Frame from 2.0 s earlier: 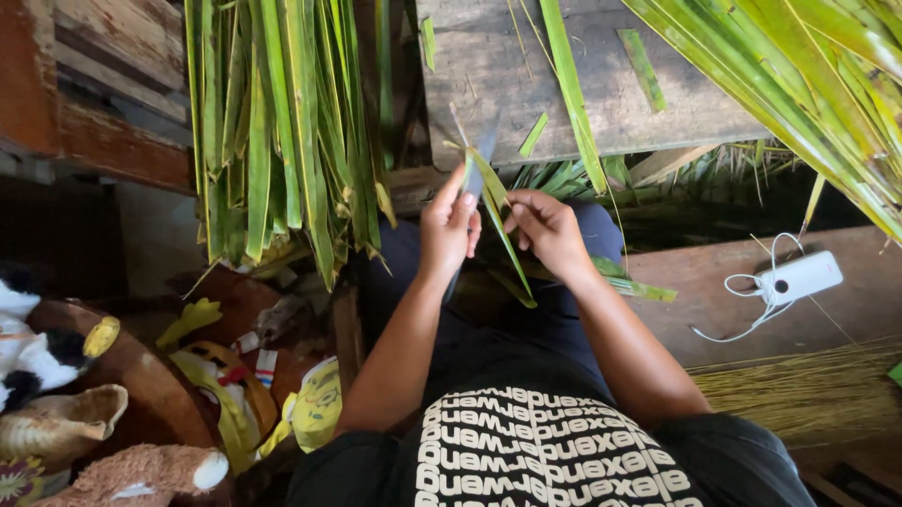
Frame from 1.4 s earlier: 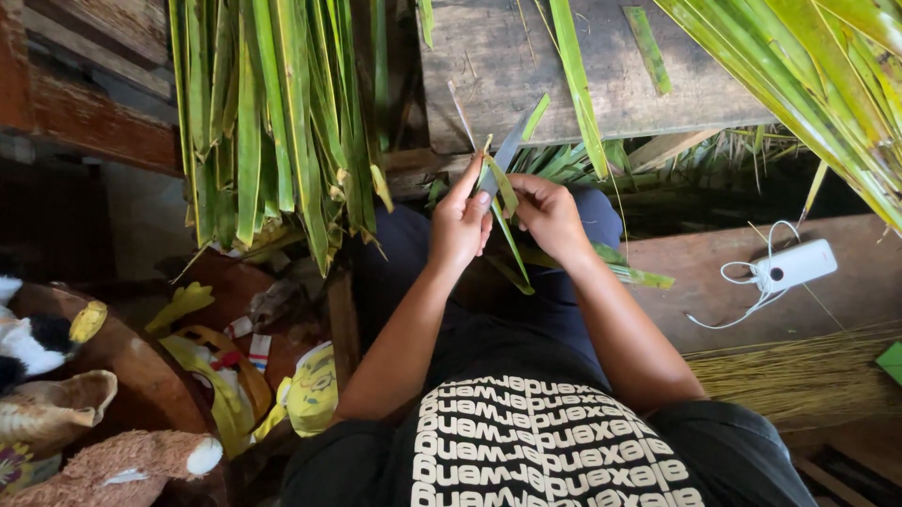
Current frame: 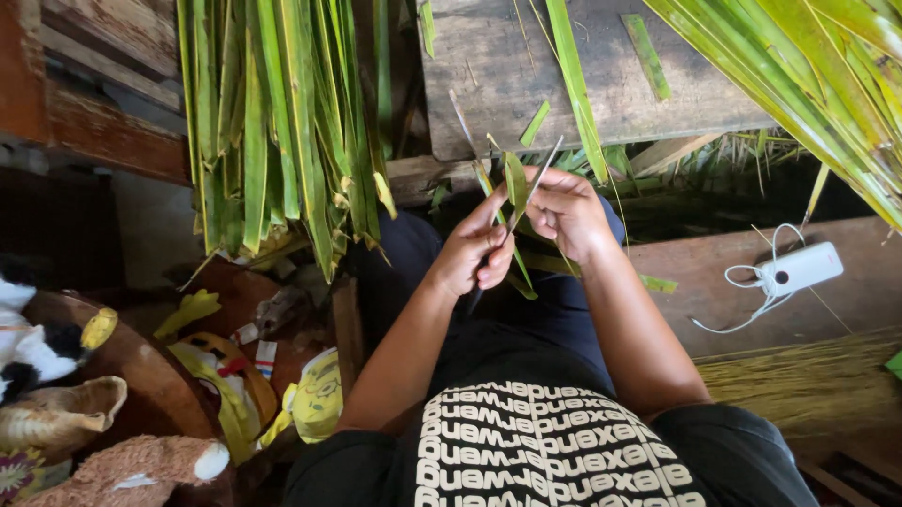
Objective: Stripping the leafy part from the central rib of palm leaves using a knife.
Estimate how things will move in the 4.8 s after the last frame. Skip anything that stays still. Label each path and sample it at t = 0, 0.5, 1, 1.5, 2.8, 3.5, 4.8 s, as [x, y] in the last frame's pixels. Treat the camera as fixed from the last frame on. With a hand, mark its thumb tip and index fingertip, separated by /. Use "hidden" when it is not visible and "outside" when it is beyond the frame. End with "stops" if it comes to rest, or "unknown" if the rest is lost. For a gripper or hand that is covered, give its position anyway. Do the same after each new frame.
knife with dark handle: [514, 218] [512, 224] [493, 201] [495, 190] [474, 188] [501, 213] [444, 170]
thin palm leaf rib: [538, 214] [535, 218] [539, 228] [536, 235] [566, 237] [586, 245] [585, 254]
left hand: [502, 227]/[508, 179] [506, 223]/[496, 166] [490, 219]/[479, 153] [489, 211]/[487, 168] [470, 189]/[462, 155] [500, 206]/[496, 174] [437, 168]/[429, 142]
right hand: [532, 194]/[521, 169] [525, 196]/[516, 175] [522, 206]/[516, 188] [519, 223]/[506, 202] [523, 211]/[515, 204] [522, 203]/[515, 193] [526, 203]/[513, 197]

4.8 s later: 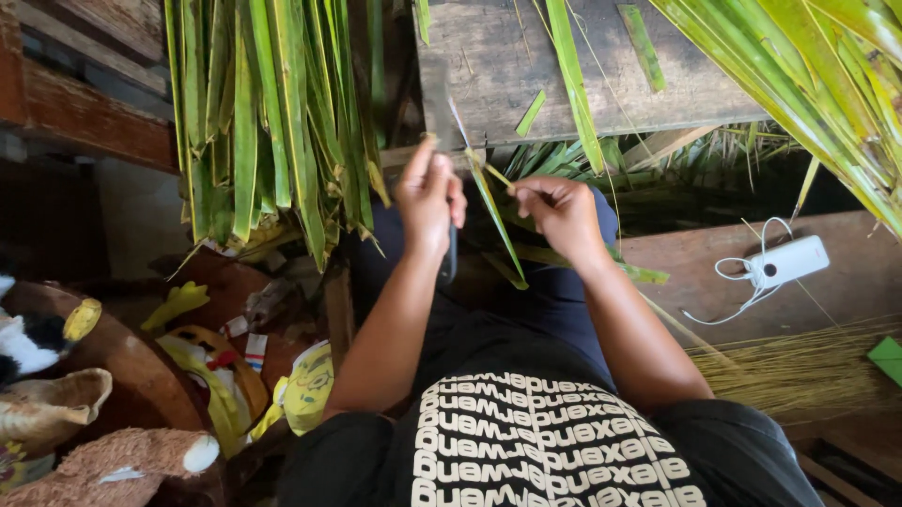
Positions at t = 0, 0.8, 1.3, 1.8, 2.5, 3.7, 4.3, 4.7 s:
knife with dark handle: [444, 162] [485, 194] [458, 177] [481, 179] [471, 199] [511, 204] [497, 200] [460, 195]
thin palm leaf rib: [585, 248] [579, 240] [578, 239] [570, 228] [584, 234] [577, 226] [574, 234] [589, 237]
left hand: [436, 160]/[429, 133] [483, 180]/[481, 155] [452, 167]/[440, 136] [479, 178]/[473, 144] [463, 177]/[464, 155] [511, 205]/[501, 165] [491, 194]/[493, 172] [449, 172]/[458, 160]

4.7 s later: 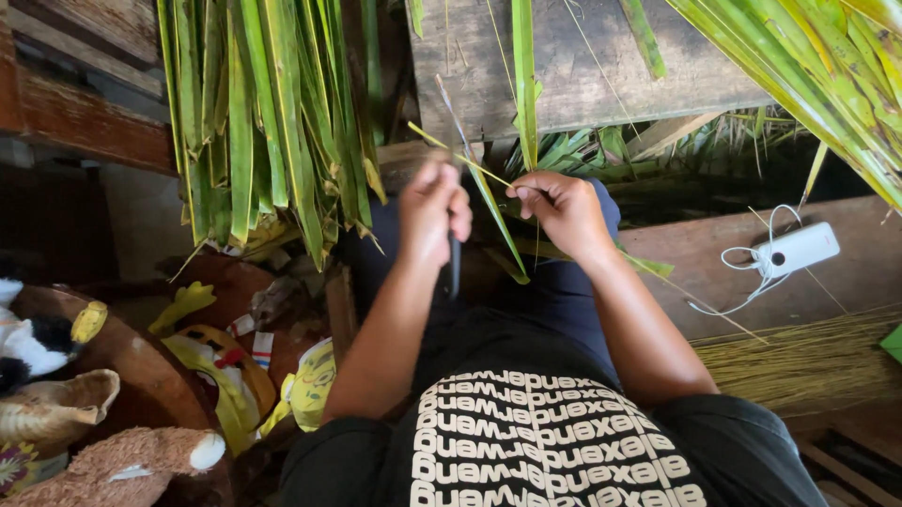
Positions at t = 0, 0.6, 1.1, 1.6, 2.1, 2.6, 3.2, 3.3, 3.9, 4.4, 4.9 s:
knife with dark handle: [454, 190] [468, 225] [482, 175] [497, 185] [494, 188] [469, 177] [492, 190] [476, 183] [475, 180] [488, 188] [492, 196]
thin palm leaf rib: [585, 230] [575, 131] [437, 51] [454, 123] [454, 136] [447, 141] [465, 144] [466, 152] [453, 138] [459, 140] [474, 144]
left hand: [441, 167]/[450, 155] [454, 228]/[477, 204] [481, 179]/[488, 147] [496, 184]/[495, 146] [491, 190]/[490, 160] [463, 175]/[459, 150] [489, 187]/[484, 155] [468, 178]/[468, 153] [468, 178]/[462, 149] [485, 182]/[480, 153] [491, 191]/[482, 155]
right hand: [523, 193]/[512, 193] [547, 159]/[537, 172] [491, 131]/[480, 127] [507, 184]/[499, 178] [505, 190]/[496, 187] [510, 195]/[502, 191] [520, 196]/[512, 190] [518, 199]/[509, 193] [508, 202]/[501, 191] [511, 192]/[505, 185] [519, 192]/[514, 183]

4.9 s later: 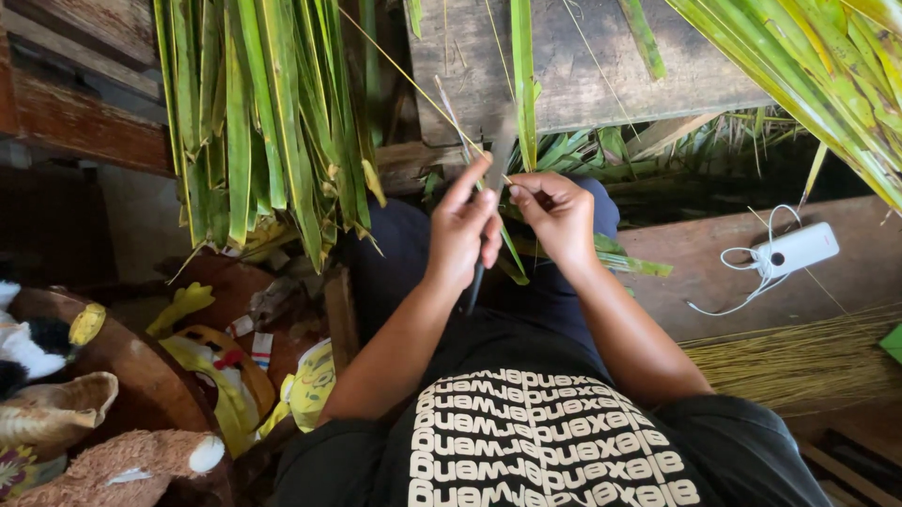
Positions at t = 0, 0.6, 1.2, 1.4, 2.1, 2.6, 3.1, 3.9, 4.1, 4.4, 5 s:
knife with dark handle: [490, 197] [479, 183] [444, 177] [462, 176] [484, 183] [494, 190] [503, 195] [499, 197] [478, 185] [474, 183] [472, 176]
thin palm leaf rib: [472, 145] [472, 155] [478, 170] [476, 162] [476, 152] [481, 162] [487, 164] [485, 158] [489, 168] [488, 169] [504, 179]
left hand: [489, 192]/[480, 156] [472, 179]/[471, 151] [434, 164]/[431, 141] [454, 171]/[446, 142] [480, 183]/[474, 151] [491, 188]/[486, 159] [499, 193]/[495, 162] [499, 196]/[492, 160] [473, 179]/[469, 149] [465, 177]/[462, 148] [473, 176]/[465, 145]

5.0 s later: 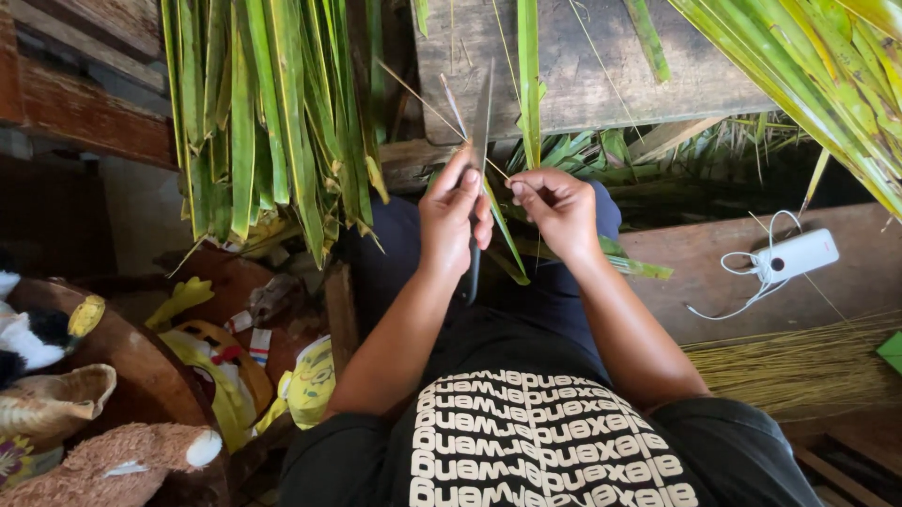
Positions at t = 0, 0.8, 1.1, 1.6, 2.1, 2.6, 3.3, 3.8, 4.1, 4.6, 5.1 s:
knife with dark handle: [476, 176] [507, 205] [494, 201] [508, 201] [465, 179] [510, 207] [498, 198] [508, 206] [504, 203] [502, 209] [457, 184]
thin palm leaf rib: [507, 179] [521, 178] [516, 180] [519, 185] [511, 188] [491, 169] [503, 181] [442, 140] [444, 142] [463, 156] [498, 179]
left hand: [477, 176]/[470, 145] [510, 202]/[507, 164] [490, 192]/[485, 157] [507, 200]/[504, 167] [457, 175]/[447, 145] [508, 204]/[507, 172] [496, 195]/[495, 168] [506, 202]/[506, 177] [502, 200]/[500, 171] [499, 204]/[499, 176] [449, 175]/[445, 152]
right hand: [517, 187]/[512, 181] [523, 185]/[518, 182] [526, 188]/[519, 187] [525, 191]/[520, 186] [538, 185]/[524, 188] [528, 194]/[525, 188] [524, 192]/[520, 191] [524, 197]/[522, 189] [522, 197]/[520, 189] [524, 198]/[520, 188] [530, 199]/[524, 191]

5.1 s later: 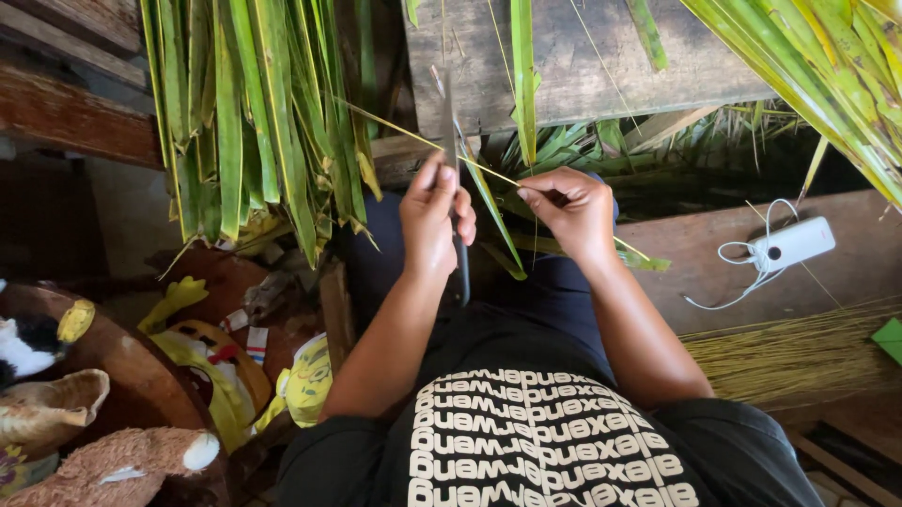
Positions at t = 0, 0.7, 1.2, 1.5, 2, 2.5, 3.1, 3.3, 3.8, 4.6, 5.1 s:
knife with dark handle: [454, 180] [474, 185] [480, 184] [474, 187] [492, 195] [504, 205] [443, 193] [500, 199] [481, 189] [483, 189] [501, 208]
thin palm leaf rib: [496, 175] [462, 153] [460, 148] [457, 147] [438, 123] [442, 139] [456, 133] [425, 119] [423, 122] [439, 130] [569, 138]
left hand: [445, 171]/[442, 147] [470, 179]/[465, 153] [479, 187]/[477, 158] [467, 183]/[466, 156] [487, 192]/[484, 159] [504, 201]/[500, 167] [430, 167]/[426, 142] [497, 190]/[494, 156] [476, 182]/[476, 153] [479, 184]/[475, 158] [494, 201]/[497, 176]
right hand: [528, 195]/[523, 187] [526, 196]/[523, 186] [529, 193]/[527, 189] [528, 190]/[524, 187] [528, 189]/[521, 184] [519, 190]/[515, 186] [532, 185]/[523, 183] [522, 189]/[516, 182] [521, 190]/[515, 190] [523, 191]/[514, 192] [558, 151]/[551, 151]

